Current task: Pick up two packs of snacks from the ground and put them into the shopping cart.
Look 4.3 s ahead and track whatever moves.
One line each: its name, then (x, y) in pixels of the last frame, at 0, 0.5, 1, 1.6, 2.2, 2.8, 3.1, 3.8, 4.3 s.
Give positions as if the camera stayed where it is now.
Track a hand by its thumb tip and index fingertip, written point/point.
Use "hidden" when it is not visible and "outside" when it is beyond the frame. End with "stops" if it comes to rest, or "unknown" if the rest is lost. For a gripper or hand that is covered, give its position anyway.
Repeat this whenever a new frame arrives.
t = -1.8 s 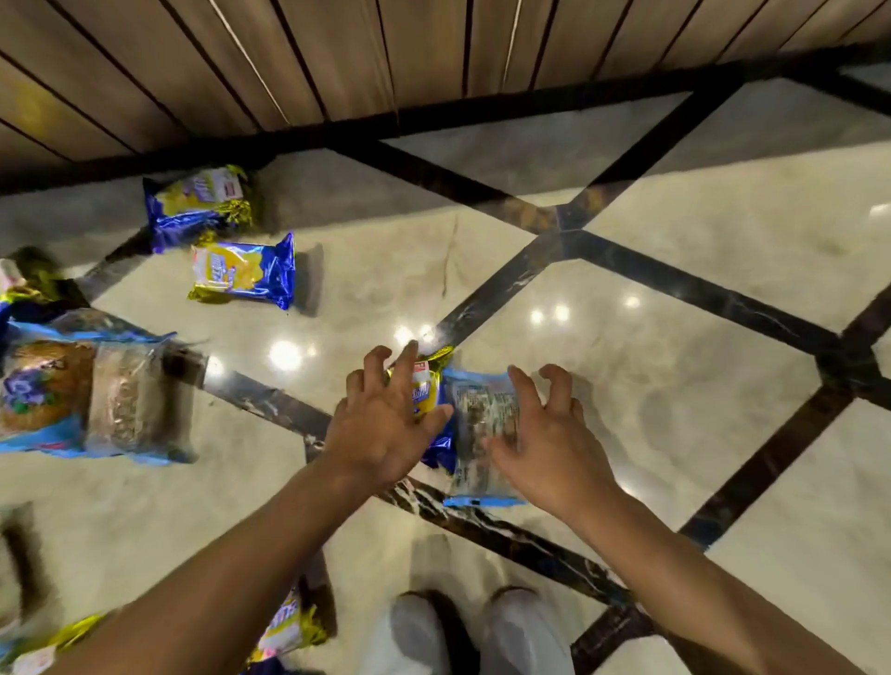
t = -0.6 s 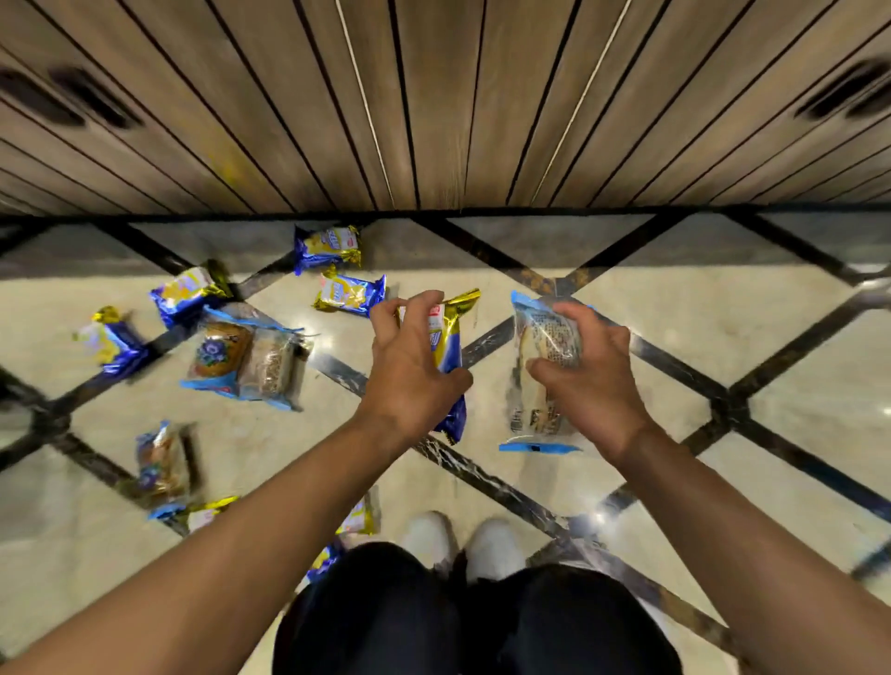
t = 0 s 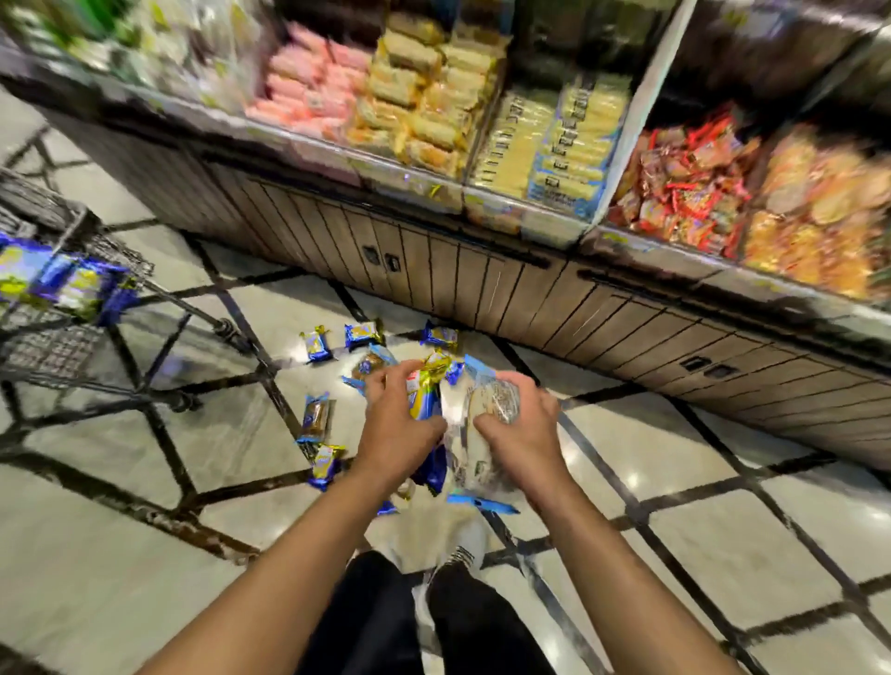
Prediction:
blue and gold snack pack: (430, 418) (101, 507) outside outside outside outside outside outside outside
clear pastry pack with light blue ends: (487, 436) (162, 484) outside outside outside outside outside outside outside
left hand: (429, 422)/(414, 364) (106, 506)/(56, 447) outside outside outside outside outside outside outside
right hand: (477, 415)/(489, 371) (143, 471)/(156, 408) outside outside outside outside outside outside outside/(23, 235)

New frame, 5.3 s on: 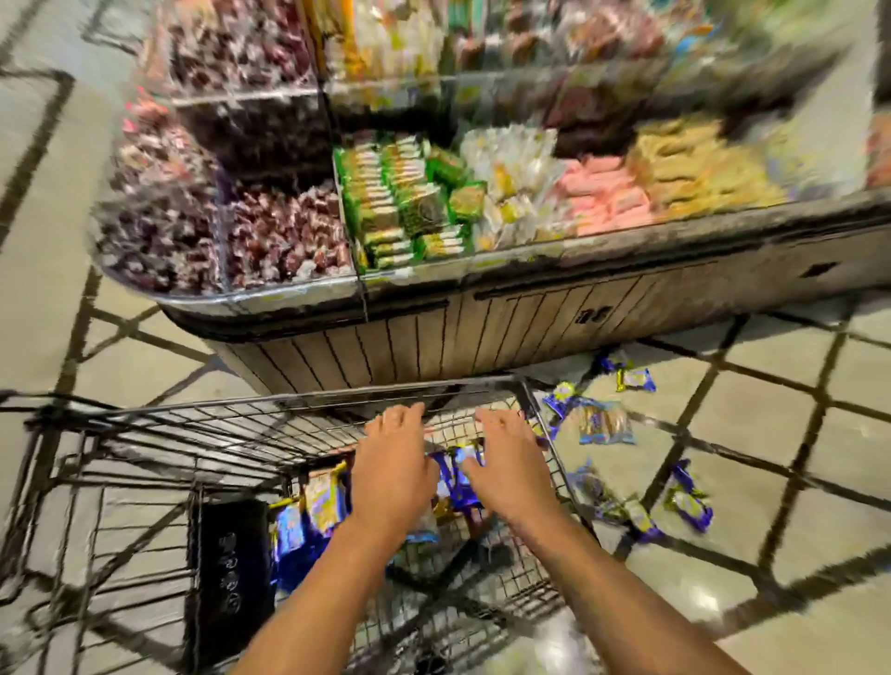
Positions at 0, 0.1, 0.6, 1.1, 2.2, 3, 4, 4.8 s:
left hand: (428, 455)/(420, 403) (463, 444)/(454, 388) (731, 530)/(724, 461) outside outside outside outside/(876, 403) (736, 494)/(712, 482)
right hand: (464, 458)/(473, 415) (500, 452)/(509, 407) (796, 555)/(803, 498) outside outside outside outside (738, 475)/(723, 461)

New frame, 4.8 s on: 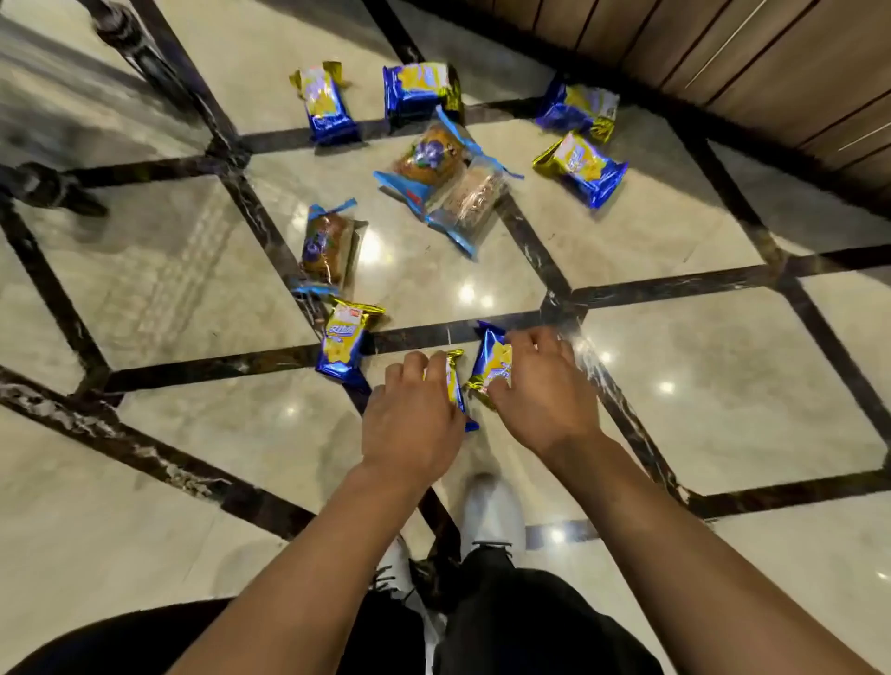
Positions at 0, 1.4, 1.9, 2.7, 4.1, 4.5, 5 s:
blue and gold snack pack: (452, 390) (424, 371) hidden hidden hidden hidden hidden
blue and gold snack pack: (493, 362) (483, 334) hidden hidden hidden hidden hidden
left hand: (455, 396)/(438, 343) (440, 377)/(402, 326) unknown
right hand: (500, 373)/(511, 334) (468, 346)/(497, 289) unknown

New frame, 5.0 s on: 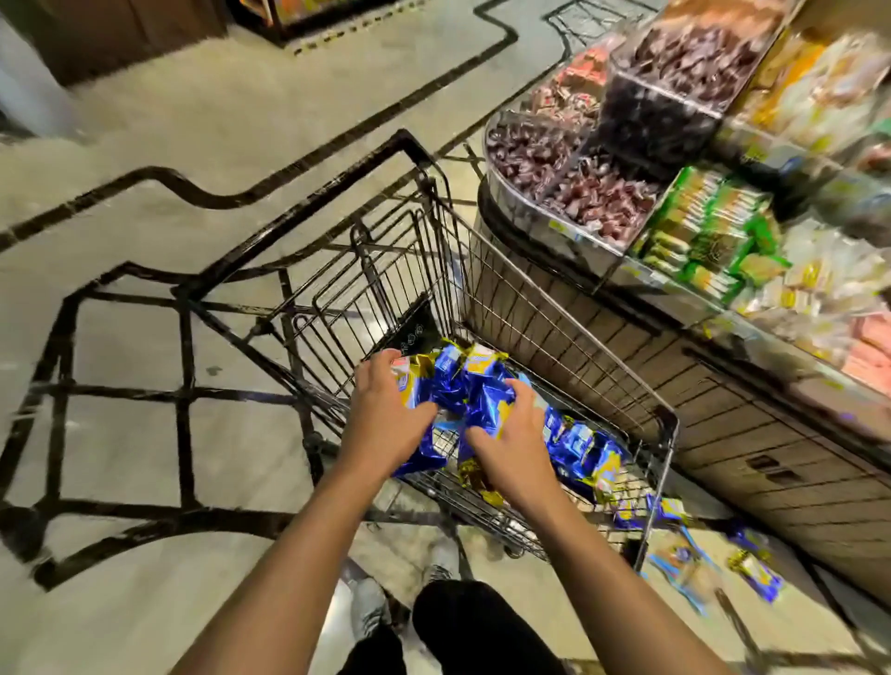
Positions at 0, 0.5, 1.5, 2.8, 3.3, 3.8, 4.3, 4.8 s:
blue and gold snack pack: (415, 411) (446, 349) (460, 353) (453, 349) stops
blue and gold snack pack: (486, 423) (509, 375) (507, 380) hidden (511, 386) stops
left hand: (428, 402)/(396, 349) (459, 343)/(438, 299) (468, 354)/(465, 321) (552, 334)/(565, 315) (693, 491)/(716, 469) outside outside outside
right hand: (469, 432)/(504, 379) (496, 378)/(530, 344) (498, 374)/(534, 361) (593, 365)/(609, 359) (740, 530)/(765, 523) outside outside outside

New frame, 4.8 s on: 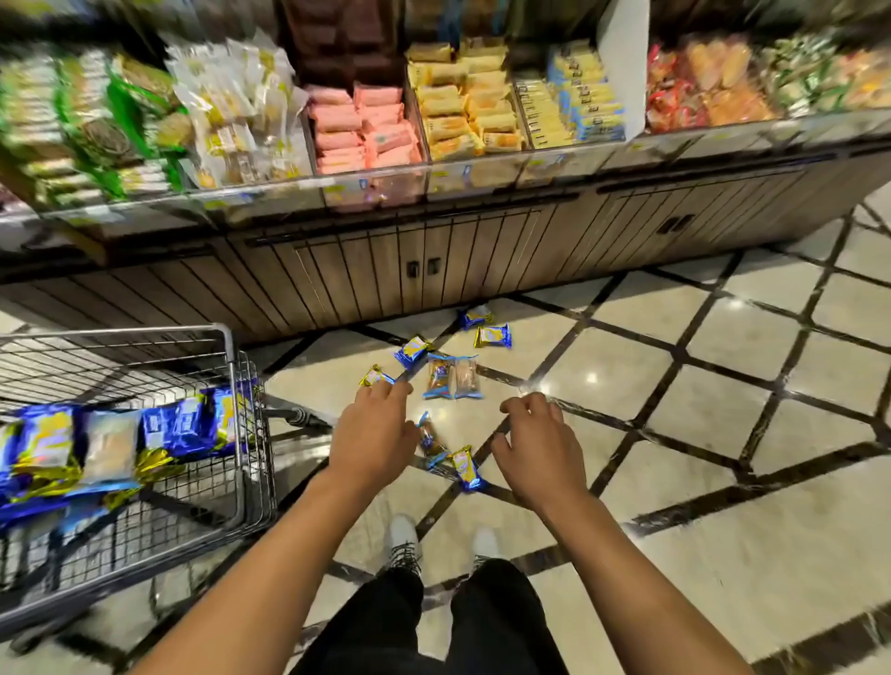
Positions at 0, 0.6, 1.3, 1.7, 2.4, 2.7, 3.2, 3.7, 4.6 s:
blueberry bread pack: (430, 440) (430, 440) (430, 440) (430, 440) (424, 434) (419, 418) (398, 375) (309, 493) outside
blue and gold snack pack: (466, 468) (466, 468) (466, 468) (466, 468) (465, 457) (463, 434) (440, 371) (360, 407) outside
left hand: (409, 423)/(407, 384) (443, 389)/(434, 364) (433, 429)/(421, 414) (433, 432)/(414, 419) (433, 438)/(414, 419) (428, 420)/(406, 400) (410, 376)/(374, 345) (320, 487)/(248, 461) outside
right hand: (501, 429)/(504, 406) (510, 381)/(506, 363) (470, 439)/(469, 426) (452, 463)/(457, 443) (459, 466)/(458, 442) (458, 434)/(458, 411) (434, 369)/(430, 332) (336, 415)/(320, 369) outside

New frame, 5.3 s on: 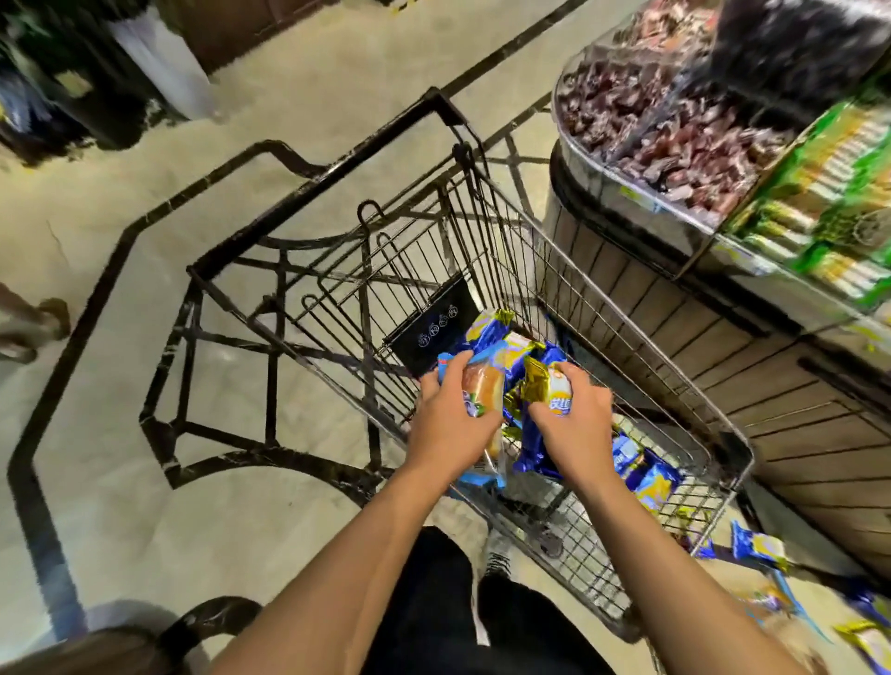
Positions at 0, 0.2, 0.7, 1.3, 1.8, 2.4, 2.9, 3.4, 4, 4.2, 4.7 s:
blueberry bread pack: (480, 413) (499, 372) (572, 377) (592, 426) stops
blue and gold snack pack: (544, 413) (566, 392) (617, 419) (624, 455) (627, 459) (643, 478) stops
left hand: (498, 409)/(473, 347) (511, 377)/(495, 321) (581, 393)/(583, 344) (606, 437)/(600, 389) (607, 439)/(598, 388) (639, 407)/(657, 372) (710, 487)/(751, 464) outside outside outside outside
right hand: (536, 402)/(558, 362) (556, 386)/(582, 353) (609, 410)/(643, 392) (616, 442)/(655, 435) (615, 445)/(663, 439) (682, 449)/(718, 438) (804, 571)/(842, 569) outside outside outside outside

